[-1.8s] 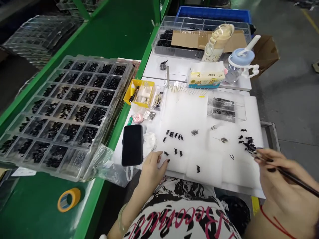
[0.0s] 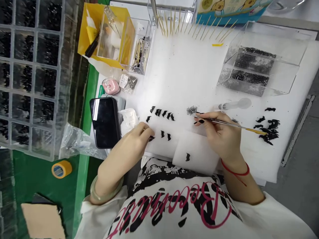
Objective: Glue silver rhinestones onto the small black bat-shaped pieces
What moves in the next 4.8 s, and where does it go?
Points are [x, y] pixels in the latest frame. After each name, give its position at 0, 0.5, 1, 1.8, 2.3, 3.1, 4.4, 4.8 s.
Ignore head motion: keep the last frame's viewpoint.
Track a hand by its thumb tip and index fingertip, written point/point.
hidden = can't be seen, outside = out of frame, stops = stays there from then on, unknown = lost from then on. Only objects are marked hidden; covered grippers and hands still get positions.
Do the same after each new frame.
long metal tweezers with yellow end: [230, 124] [232, 121] [235, 120] [235, 119] [236, 118] [237, 118] [241, 128] [234, 139]
small black bat-shaped piece: [152, 137] [153, 143] [155, 150] [172, 178] [174, 151] [177, 145] [184, 136] [182, 136]
left hand: [144, 135]/[154, 136] [150, 138]/[155, 138] [152, 145]/[159, 146] [170, 177]/[172, 181] [174, 155]/[175, 148] [176, 150]/[177, 141] [186, 141]/[184, 128] [184, 140]/[180, 130]
right hand: [202, 118]/[199, 116] [203, 118]/[198, 115] [203, 116]/[200, 116] [203, 117]/[200, 116] [204, 117]/[201, 116] [202, 117]/[201, 117] [209, 134]/[213, 129] [199, 142]/[203, 136]

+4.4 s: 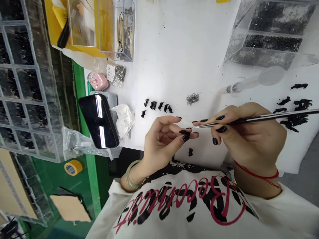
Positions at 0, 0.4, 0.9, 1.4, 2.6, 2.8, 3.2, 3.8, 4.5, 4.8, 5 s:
long metal tweezers with yellow end: [259, 118] [248, 134] [252, 134] [252, 132] [253, 122] [253, 121] [253, 122] [248, 119] stops
small black bat-shaped piece: [184, 132] [181, 132] [181, 132] [181, 134] [183, 136] [183, 136] [186, 140] [184, 138] [185, 140] [186, 142] [186, 142]
left hand: [187, 137]/[183, 123] [185, 136]/[178, 125] [184, 136]/[178, 126] [184, 137]/[179, 128] [186, 140]/[181, 131] [186, 140]/[181, 132] [189, 145]/[187, 136] [187, 144]/[183, 134] [188, 145]/[184, 136] stops
right hand: [214, 128]/[219, 122] [203, 138]/[206, 133] [201, 139]/[204, 133] [201, 139]/[205, 132] [204, 135]/[208, 132] [204, 135]/[208, 132] [207, 135]/[211, 134] [206, 133]/[209, 130] [206, 134]/[209, 132] [207, 135]/[210, 133] [206, 136]/[211, 134]

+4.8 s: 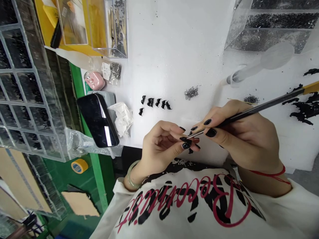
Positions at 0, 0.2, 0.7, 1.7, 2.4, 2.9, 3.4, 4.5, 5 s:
long metal tweezers with yellow end: [253, 111] [252, 110] [255, 109] [259, 111] outside outside outside outside outside
small black bat-shaped piece: [183, 139] [184, 140] [181, 138] [182, 140] [182, 140] [223, 135] [230, 133] [230, 131] [231, 131]
left hand: [187, 144]/[181, 134] [187, 144]/[181, 134] [184, 143]/[177, 134] [185, 144]/[179, 135] [182, 145]/[180, 137] [212, 144]/[235, 120] [221, 139]/[239, 125] [221, 136]/[239, 124] [223, 136]/[240, 124]

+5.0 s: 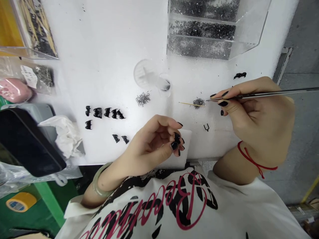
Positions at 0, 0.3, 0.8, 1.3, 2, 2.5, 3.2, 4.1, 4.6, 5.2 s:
long metal tweezers with yellow end: [264, 94] [264, 99] [248, 103] [189, 119] [183, 118] [177, 122] [180, 122] [183, 122] [184, 122] [175, 137]
small black bat-shaped piece: [177, 137] [177, 137] [180, 143] [140, 146] [138, 143] [135, 147] [143, 155] stops
left hand: [173, 142]/[181, 131] [174, 143]/[182, 131] [179, 152]/[186, 136] [145, 149]/[133, 142] [144, 148]/[134, 140] [139, 150]/[127, 142] [148, 162]/[136, 157] [150, 164]/[141, 158] [150, 163]/[140, 160] [150, 164]/[139, 161]
right hand: [226, 101]/[220, 104] [224, 102]/[221, 101] [214, 99]/[231, 96] [157, 113]/[146, 111] [155, 116]/[152, 111] [154, 119]/[149, 115] [156, 120]/[150, 114] [155, 113]/[149, 111] [157, 114]/[150, 112] [155, 122]/[145, 126]

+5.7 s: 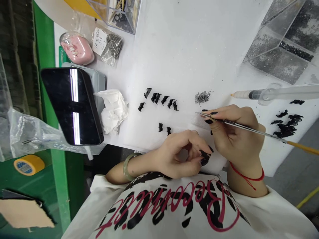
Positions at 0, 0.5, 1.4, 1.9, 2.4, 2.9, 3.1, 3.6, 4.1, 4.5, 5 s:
long metal tweezers with yellow end: [254, 131] [258, 130] [267, 132] [273, 133] [273, 135] [275, 133] [274, 131] [273, 130] [276, 127] [278, 122] [278, 120]
small black bat-shaped piece: [205, 155] [205, 155] [202, 139] [203, 139] [204, 139] [204, 140] [204, 140] [205, 140] [206, 143] stops
left hand: [205, 163]/[209, 158] [204, 161]/[210, 158] [200, 148]/[206, 136] [200, 146]/[205, 138] [202, 147]/[207, 140] [203, 147]/[207, 141] [202, 147]/[207, 141] [202, 148]/[208, 140] [200, 150]/[208, 143] stops

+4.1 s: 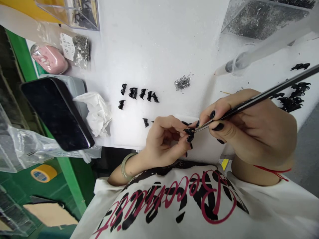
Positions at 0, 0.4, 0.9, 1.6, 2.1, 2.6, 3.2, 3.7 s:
long metal tweezers with yellow end: [258, 99] [258, 92] [258, 90] [257, 92] [257, 92] [310, 83] [298, 98] hidden
left hand: [187, 140]/[187, 130] [188, 140]/[188, 131] [187, 138]/[188, 132] [187, 137]/[185, 131] [187, 138]/[184, 130] [188, 137]/[185, 125] [194, 126]/[195, 119] unknown
right hand: [207, 124]/[212, 119] [208, 121]/[212, 118] [208, 120]/[210, 116] [209, 122]/[213, 115] [210, 123]/[212, 117] [226, 121]/[229, 108] [236, 112]/[216, 95] unknown

